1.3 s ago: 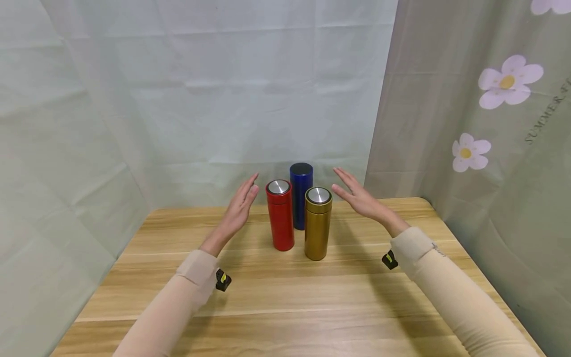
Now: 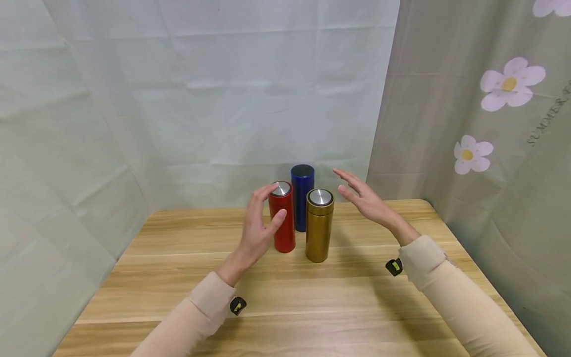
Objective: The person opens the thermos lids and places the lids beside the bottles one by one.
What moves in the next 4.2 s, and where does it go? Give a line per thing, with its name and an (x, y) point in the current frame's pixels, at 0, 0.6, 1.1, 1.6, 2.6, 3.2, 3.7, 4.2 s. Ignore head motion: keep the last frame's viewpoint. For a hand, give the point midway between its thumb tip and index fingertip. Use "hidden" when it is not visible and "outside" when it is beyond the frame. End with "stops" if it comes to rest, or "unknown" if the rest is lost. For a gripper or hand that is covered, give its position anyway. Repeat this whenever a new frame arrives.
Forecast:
left hand: (272, 198) (293, 216) (299, 220) (305, 219) (310, 224) (310, 226) (305, 224) (303, 225)
right hand: (327, 179) (325, 184) (323, 190) (320, 192) (317, 193) (315, 191) (313, 193) (302, 201)

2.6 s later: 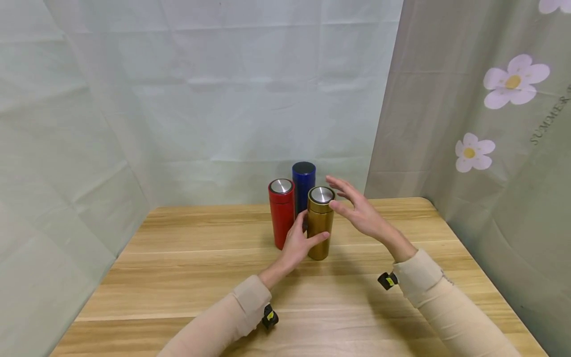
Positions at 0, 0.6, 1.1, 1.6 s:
right hand: (318, 190) (317, 188) (314, 189) (303, 197)

